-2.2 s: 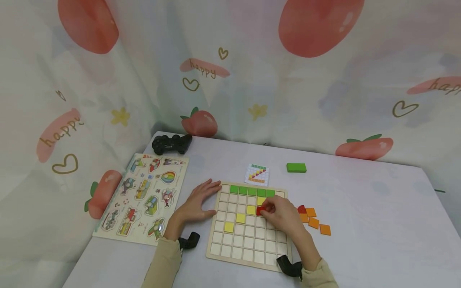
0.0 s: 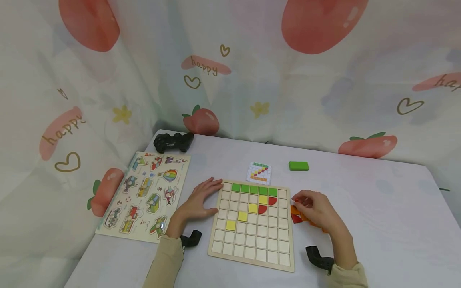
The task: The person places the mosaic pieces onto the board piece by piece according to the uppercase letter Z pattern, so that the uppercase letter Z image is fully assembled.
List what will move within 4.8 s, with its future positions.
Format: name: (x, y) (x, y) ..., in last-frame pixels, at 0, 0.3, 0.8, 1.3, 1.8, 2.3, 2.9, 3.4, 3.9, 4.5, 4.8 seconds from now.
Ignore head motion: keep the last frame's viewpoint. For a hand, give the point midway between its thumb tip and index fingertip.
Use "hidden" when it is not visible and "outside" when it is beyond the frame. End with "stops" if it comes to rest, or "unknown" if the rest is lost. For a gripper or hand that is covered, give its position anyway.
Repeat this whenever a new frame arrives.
red quarter-circle mosaic piece: (296, 203) (271, 210) (253, 217) stops
red quarter-circle mosaic piece: (297, 219) (297, 219) (297, 219) (297, 219) (297, 218) (296, 217) (307, 202) (292, 203) (248, 224) (241, 226) (241, 226)
orange square mosaic piece: (295, 210) (295, 210) (295, 210) (295, 210) (295, 210) (295, 210) (295, 210) (295, 210) (295, 210) (295, 210) (295, 200)
right hand: (300, 203) (277, 208) (260, 214) (260, 216) (269, 211) (304, 213) (313, 202) (299, 204) (259, 220) (257, 219) (297, 199)

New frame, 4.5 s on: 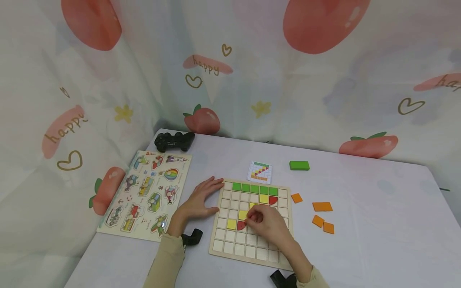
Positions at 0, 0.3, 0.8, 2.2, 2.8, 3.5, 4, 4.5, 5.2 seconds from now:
orange square mosaic piece: (297, 198) (296, 199) (296, 197) (229, 236) stops
orange square mosaic piece: (318, 206) (318, 206) (318, 206) (318, 206) (318, 206) (315, 205) (249, 232) (240, 237) (241, 238)
right hand: (257, 218) (297, 199) (304, 198) (239, 240) (295, 208) (318, 206) (257, 232) (248, 238) (282, 213)

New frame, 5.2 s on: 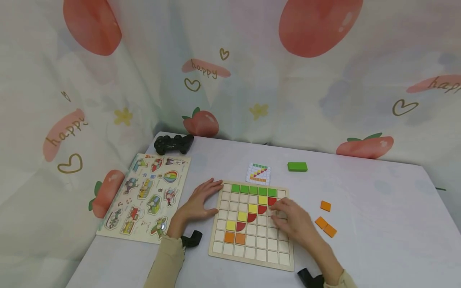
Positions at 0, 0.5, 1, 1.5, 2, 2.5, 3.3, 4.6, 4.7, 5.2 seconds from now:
orange square mosaic piece: (326, 206) (324, 206) (262, 228) (251, 237) stops
orange square mosaic piece: (321, 223) (321, 223) (321, 223) (321, 223) (321, 223) (321, 223) (322, 222) (261, 242) stops
right hand: (280, 214) (331, 208) (271, 229) (260, 240) (260, 242) (259, 242) (327, 223) (269, 244) (269, 244) (288, 231)

